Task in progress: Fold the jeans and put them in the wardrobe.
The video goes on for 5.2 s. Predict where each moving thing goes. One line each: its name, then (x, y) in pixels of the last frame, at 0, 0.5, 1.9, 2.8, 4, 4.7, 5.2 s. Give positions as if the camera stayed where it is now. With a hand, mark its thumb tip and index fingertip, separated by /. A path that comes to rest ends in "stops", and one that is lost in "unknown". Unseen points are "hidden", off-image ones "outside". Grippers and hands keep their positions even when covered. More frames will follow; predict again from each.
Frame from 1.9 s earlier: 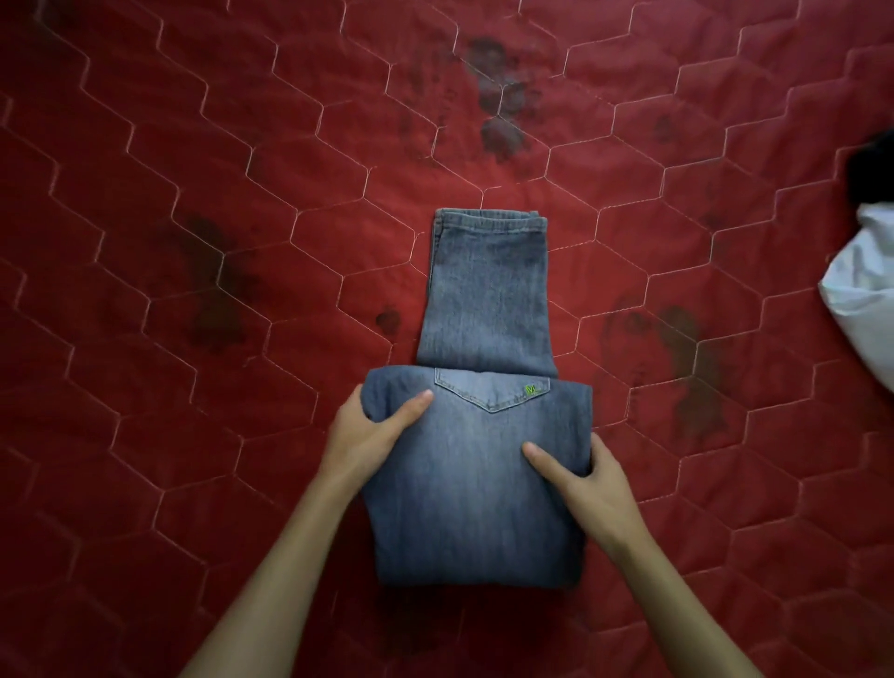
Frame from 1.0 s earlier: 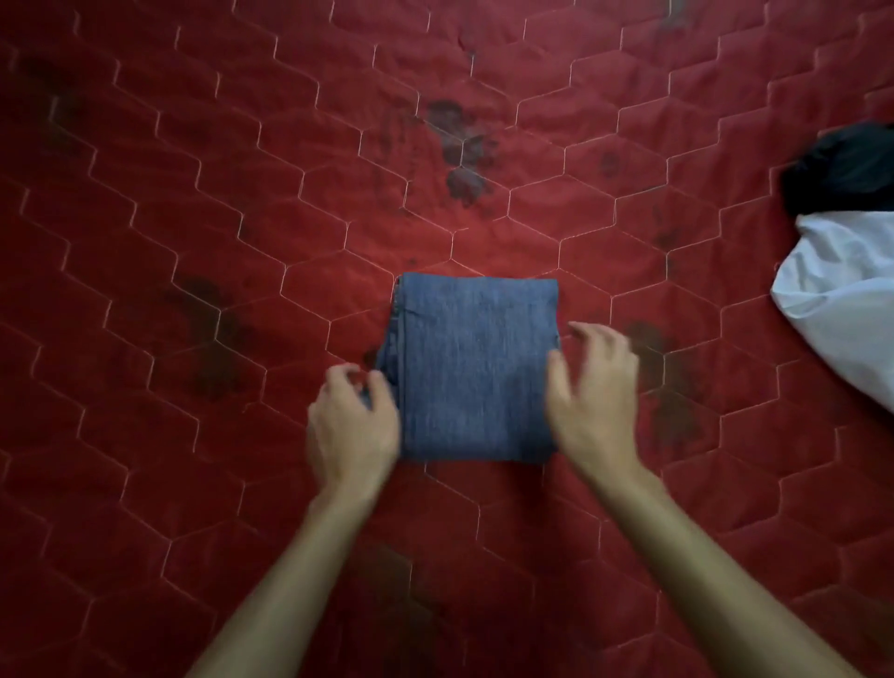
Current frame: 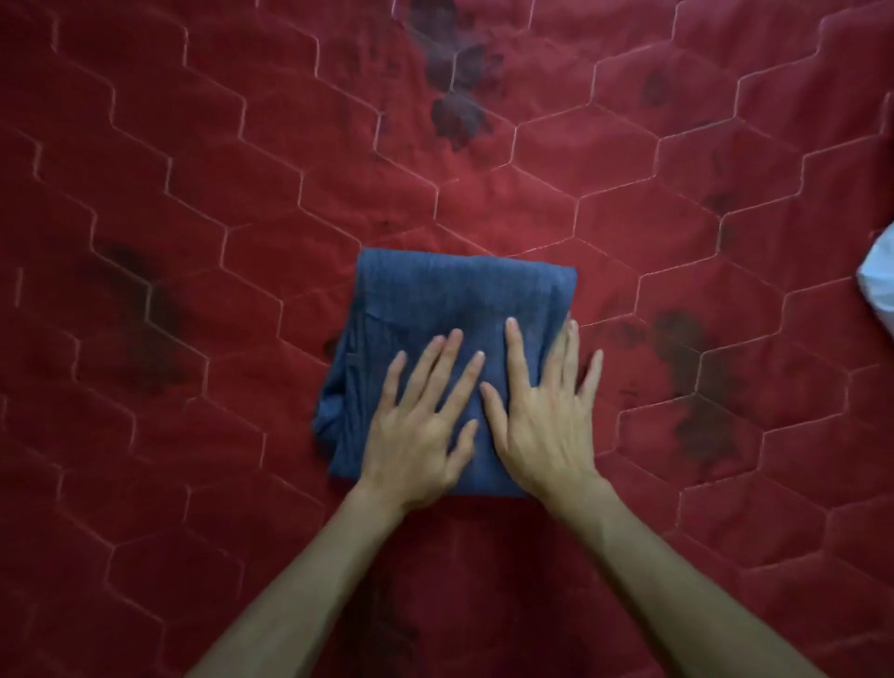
blue jeans: (450, 370) (463, 405) hidden hidden hidden hidden hidden
left hand: (471, 422)/(473, 355) (422, 426)/(370, 412) unknown
right hand: (489, 385)/(518, 323) (507, 435)/(558, 424) unknown

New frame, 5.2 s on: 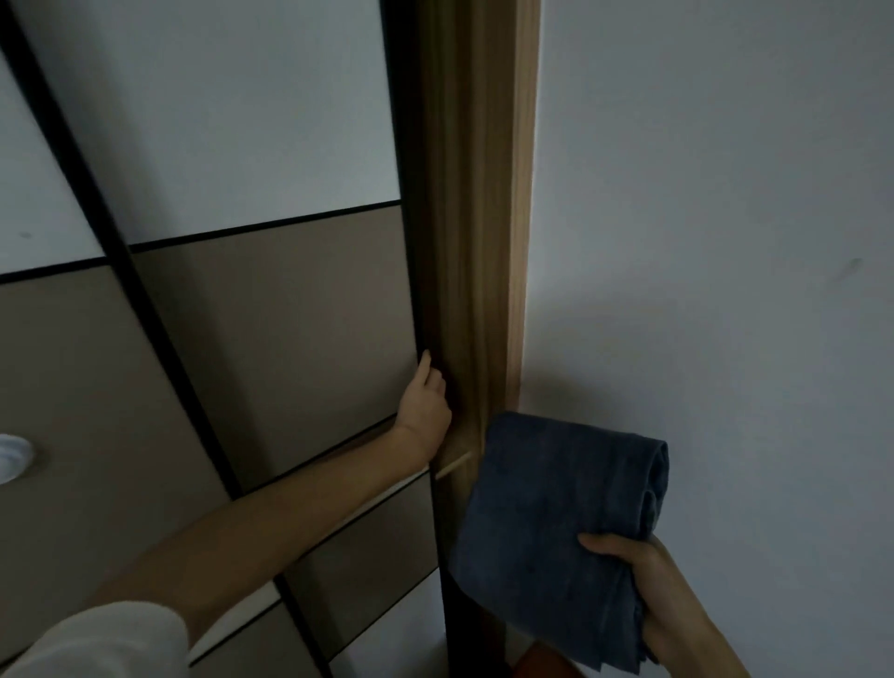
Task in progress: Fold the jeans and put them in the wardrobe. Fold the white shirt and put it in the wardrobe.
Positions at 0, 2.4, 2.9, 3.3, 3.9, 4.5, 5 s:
blue jeans: (562, 531) outside outside outside outside outside hidden
plain panelled sliding wardrobe door: (300, 350) outside outside outside hidden hidden hidden
right hand: (573, 543)/(574, 511) outside outside/(49, 637) (30, 669)/(48, 638) (240, 572)/(254, 566) outside unknown

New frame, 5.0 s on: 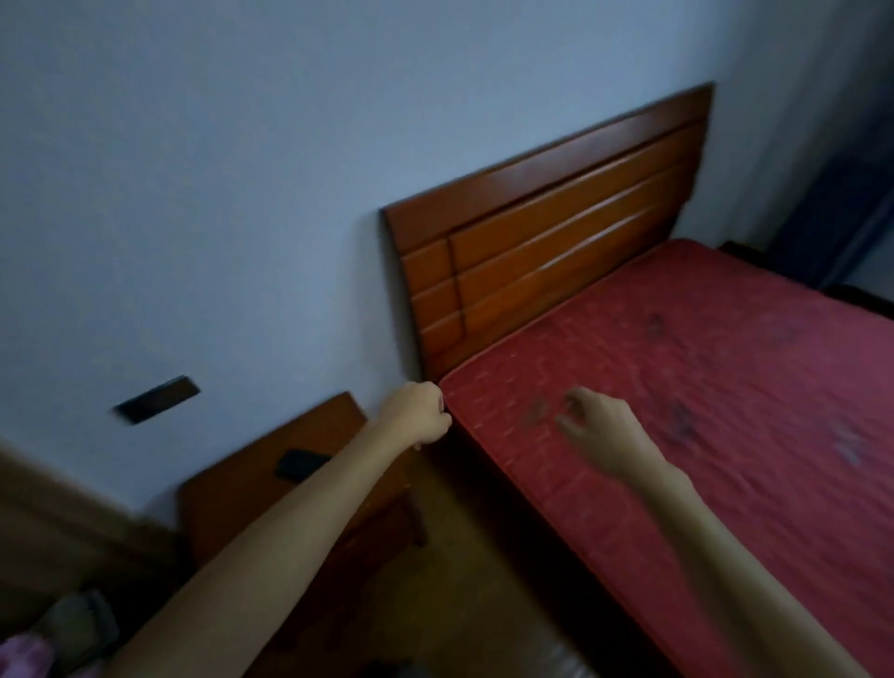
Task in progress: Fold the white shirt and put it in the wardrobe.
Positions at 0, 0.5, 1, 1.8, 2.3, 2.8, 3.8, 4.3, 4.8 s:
left hand: (446, 416)/(440, 422) (850, 413)/(834, 412) outside outside outside outside outside outside outside
right hand: (557, 416)/(559, 408) outside outside outside outside outside outside unknown

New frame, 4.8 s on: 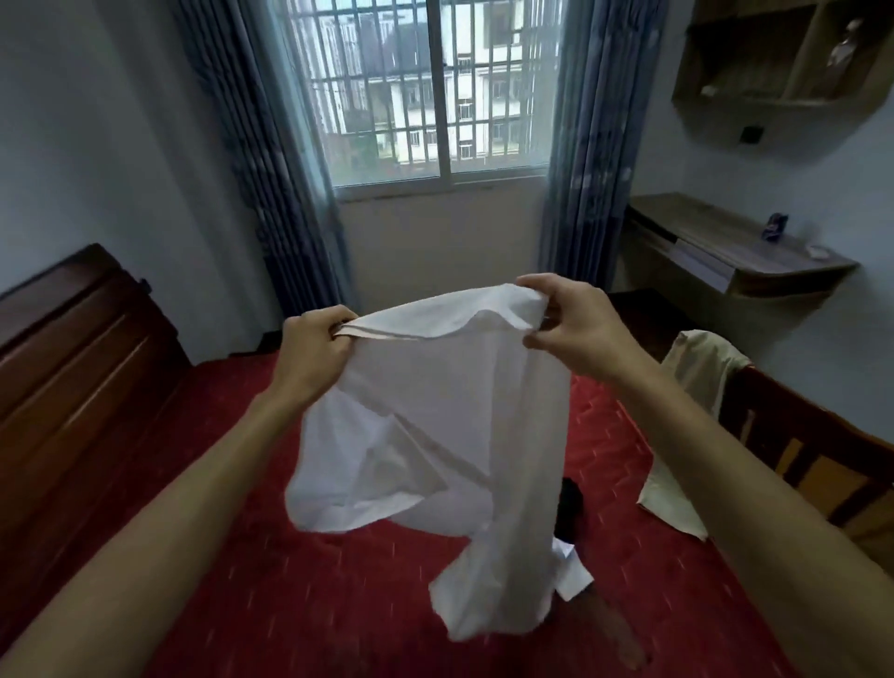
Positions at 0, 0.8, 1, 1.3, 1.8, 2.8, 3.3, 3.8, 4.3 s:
white shirt: (447, 433) (258, 446) (261, 424) (311, 407) (306, 389) (292, 447) (351, 599) (352, 615) (344, 585)
left hand: (342, 329)/(362, 326) (218, 299)/(224, 305) (238, 277)/(248, 272) (188, 266)/(200, 269) (193, 302)/(191, 291) (189, 464)/(185, 468) outside outside (237, 614)/(240, 607)
right hand: (526, 346)/(516, 280) (193, 343)/(247, 277) (197, 426)/(279, 357) (351, 387)/(349, 378) (393, 320)/(399, 320) (390, 436)/(381, 428) outside/(414, 677) outside (329, 628)/(323, 636)

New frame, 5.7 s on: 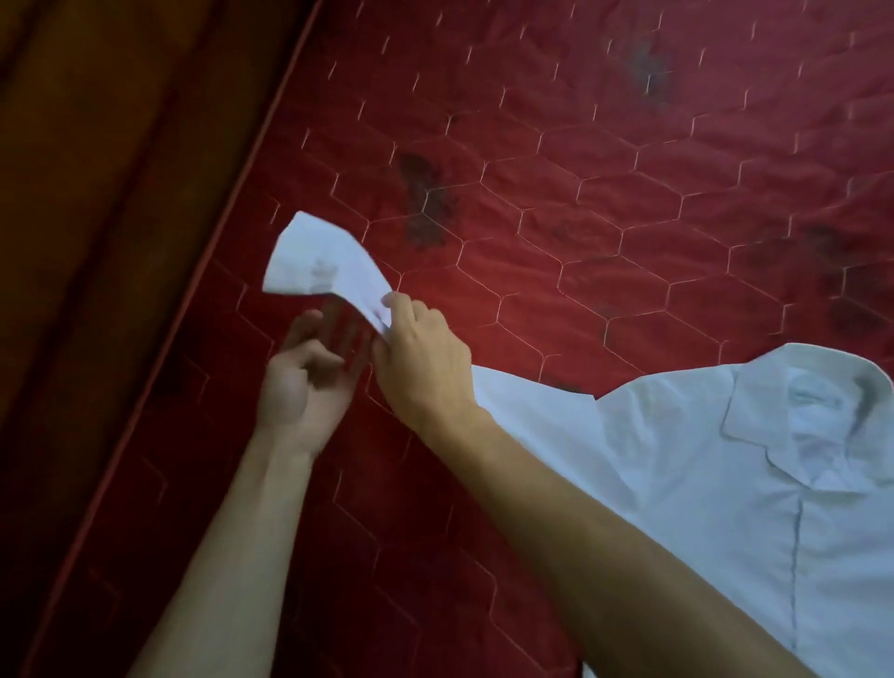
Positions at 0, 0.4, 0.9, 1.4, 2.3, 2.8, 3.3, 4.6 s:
white shirt: (754, 517) (869, 624) (820, 607) (837, 611) outside outside outside outside
left hand: (341, 364)/(323, 311) (626, 518)/(554, 424) (599, 499)/(593, 473) (617, 526)/(626, 516) outside outside outside outside/(888, 469)
right hand: (386, 324)/(388, 294) (745, 376)/(750, 430) outside outside outside outside outside outside

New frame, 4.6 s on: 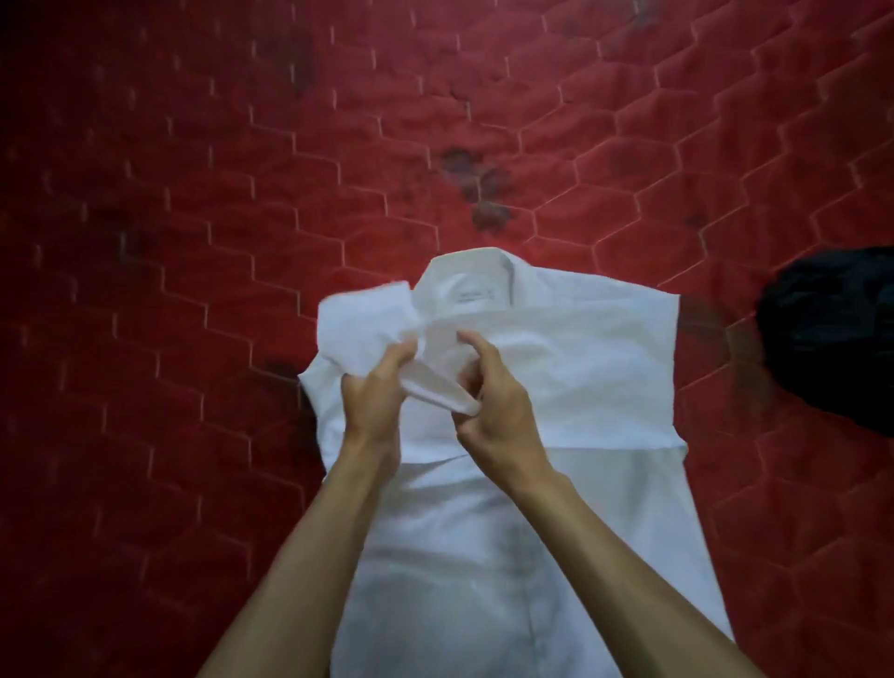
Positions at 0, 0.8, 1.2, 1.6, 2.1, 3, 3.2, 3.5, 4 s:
white shirt: (510, 482) (494, 483) (499, 471) (502, 473) (511, 541) (515, 560) (497, 480) (487, 388) (503, 413)
left hand: (411, 348)/(412, 340) (335, 393)/(342, 365) (289, 424)/(336, 415) (297, 406)/(334, 389) (398, 586)/(368, 594) (353, 663)/(358, 585) (287, 517)/(314, 472) (275, 364)/(277, 352) (355, 470)/(336, 473)
right hand: (466, 399)/(460, 335) (548, 486)/(505, 432) (648, 410)/(628, 372) (675, 450)/(659, 424) (653, 621)/(672, 613) (729, 669)/(712, 653) (707, 464)/(698, 457) (660, 322)/(661, 324) (655, 484)/(666, 478)

